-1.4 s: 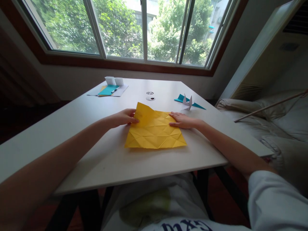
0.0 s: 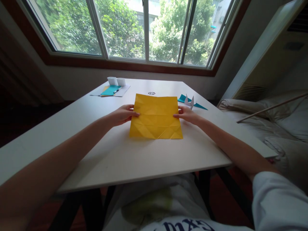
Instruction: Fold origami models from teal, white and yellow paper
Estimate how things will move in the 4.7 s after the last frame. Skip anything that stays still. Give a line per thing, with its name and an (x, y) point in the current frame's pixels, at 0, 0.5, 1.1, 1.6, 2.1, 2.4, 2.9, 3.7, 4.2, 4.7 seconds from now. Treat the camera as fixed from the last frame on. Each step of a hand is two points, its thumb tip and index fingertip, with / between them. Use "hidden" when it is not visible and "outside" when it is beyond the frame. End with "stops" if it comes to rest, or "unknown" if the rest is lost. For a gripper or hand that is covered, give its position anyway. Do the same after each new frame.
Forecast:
yellow creased paper sheet: (156, 117) (157, 116) (159, 118) (160, 120) (159, 117) (159, 117) (159, 124) (160, 129) stops
left hand: (142, 115)/(144, 110) (140, 118)/(141, 115) (140, 120)/(142, 117) (140, 121)/(142, 119) (138, 119)/(140, 117) (138, 119)/(140, 117) (139, 119)/(139, 119) (151, 128)/(157, 128) (159, 133)/(160, 122) (160, 134)/(160, 122)
right hand: (172, 116)/(170, 110) (174, 117)/(172, 113) (176, 117)/(173, 115) (176, 118)/(174, 117) (177, 118)/(174, 116) (176, 118)/(174, 116) (177, 119)/(175, 118) (168, 124)/(164, 122) (160, 133)/(156, 120) unknown

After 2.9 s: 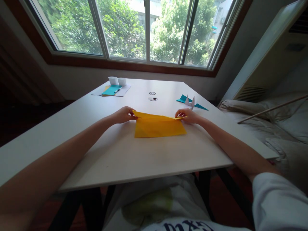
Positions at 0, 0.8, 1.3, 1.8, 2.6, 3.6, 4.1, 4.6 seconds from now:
left hand: (139, 119)/(140, 119) (152, 128)/(157, 128) (159, 133)/(160, 122) (160, 134)/(160, 122) (158, 133)/(159, 123) (146, 140)/(146, 121) (143, 143)/(143, 120) (143, 142)/(144, 120)
right hand: (177, 119)/(176, 119) (169, 124)/(164, 123) (161, 133)/(157, 120) unknown

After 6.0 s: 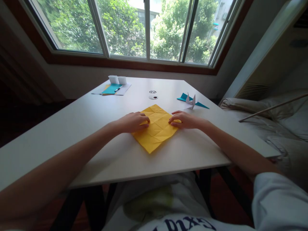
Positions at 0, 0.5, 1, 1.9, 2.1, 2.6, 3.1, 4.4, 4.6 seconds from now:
yellow creased paper sheet: (156, 127) (155, 127) (155, 126) (154, 117) (156, 118) (158, 114) (157, 119) (161, 131) (160, 132)
left hand: (149, 126)/(150, 124) (144, 116)/(140, 115) (140, 114)/(134, 117) (141, 112)/(134, 96) (143, 112)/(143, 102) (142, 114)/(144, 111) (141, 116)/(141, 113) (148, 128)/(156, 128) (154, 132)/(158, 128)
right hand: (172, 125)/(169, 125) (172, 121)/(171, 116) (173, 122)/(172, 117) (173, 121)/(174, 107) (174, 119)/(172, 111) (175, 115)/(174, 112) (176, 115)/(173, 113) (169, 125)/(165, 124) (165, 129)/(158, 125)

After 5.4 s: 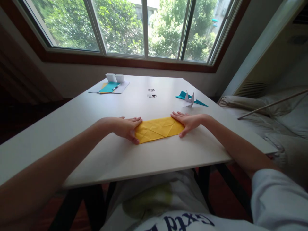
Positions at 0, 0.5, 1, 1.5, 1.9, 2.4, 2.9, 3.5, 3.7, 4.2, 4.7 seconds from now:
yellow creased paper sheet: (160, 129) (154, 125) (155, 125) (154, 124) (153, 124) (155, 120) (159, 113) (159, 118) (158, 118) (159, 119) (161, 125)
left hand: (140, 143)/(143, 120) (132, 138)/(139, 116) (132, 138)/(139, 116) (140, 127)/(140, 117) (141, 128)/(143, 118) (144, 117)/(144, 117) (143, 113)/(140, 103) (141, 113)/(137, 111) (139, 117)/(133, 112) (137, 118)/(135, 115) (133, 117)/(133, 117)
right hand: (179, 138)/(170, 115) (170, 134)/(161, 124) (170, 126)/(165, 121) (169, 124)/(167, 122) (170, 125)/(166, 125) (168, 127)/(165, 122) (172, 108)/(172, 108) (175, 113)/(173, 113) (176, 116)/(175, 115) (177, 117)/(176, 115) (181, 116)/(178, 116)

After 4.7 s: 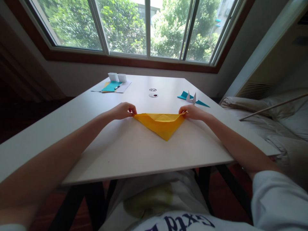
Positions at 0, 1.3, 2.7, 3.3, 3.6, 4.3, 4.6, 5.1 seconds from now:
left hand: (135, 116)/(135, 116) (136, 117)/(135, 119) (151, 122)/(153, 119) (161, 131)/(159, 123) (164, 136)/(160, 122) (159, 134)/(150, 117) (153, 131)/(143, 118) (150, 130)/(143, 115)
right hand: (183, 116)/(180, 116) (183, 116)/(178, 117) (174, 119)/(171, 118) (164, 130)/(160, 118) (166, 139)/(161, 117) (174, 137)/(175, 114) (177, 132)/(174, 114) (177, 129)/(169, 117)

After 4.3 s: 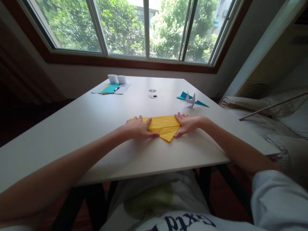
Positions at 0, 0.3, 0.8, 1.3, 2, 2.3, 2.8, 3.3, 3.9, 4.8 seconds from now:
yellow creased paper sheet: (163, 126) (163, 125) (161, 126) (161, 127) (160, 113) (161, 115) (157, 115) (156, 118) (158, 120) (158, 124)
left hand: (159, 134)/(150, 118) (152, 132)/(143, 119) (150, 130)/(143, 116) (146, 128)/(143, 117) (143, 111)/(131, 98) (144, 111)/(146, 106) (139, 109)/(142, 106) (140, 111)/(144, 107) (142, 112)/(145, 108) (145, 113)/(146, 110)
right hand: (174, 138)/(175, 115) (177, 133)/(174, 114) (177, 130)/(169, 118) (175, 117)/(171, 116) (176, 105)/(172, 106) (178, 103)/(179, 97) (176, 106)/(175, 94) (177, 107)/(173, 106) (176, 109)/(173, 108) (173, 114)/(170, 114)

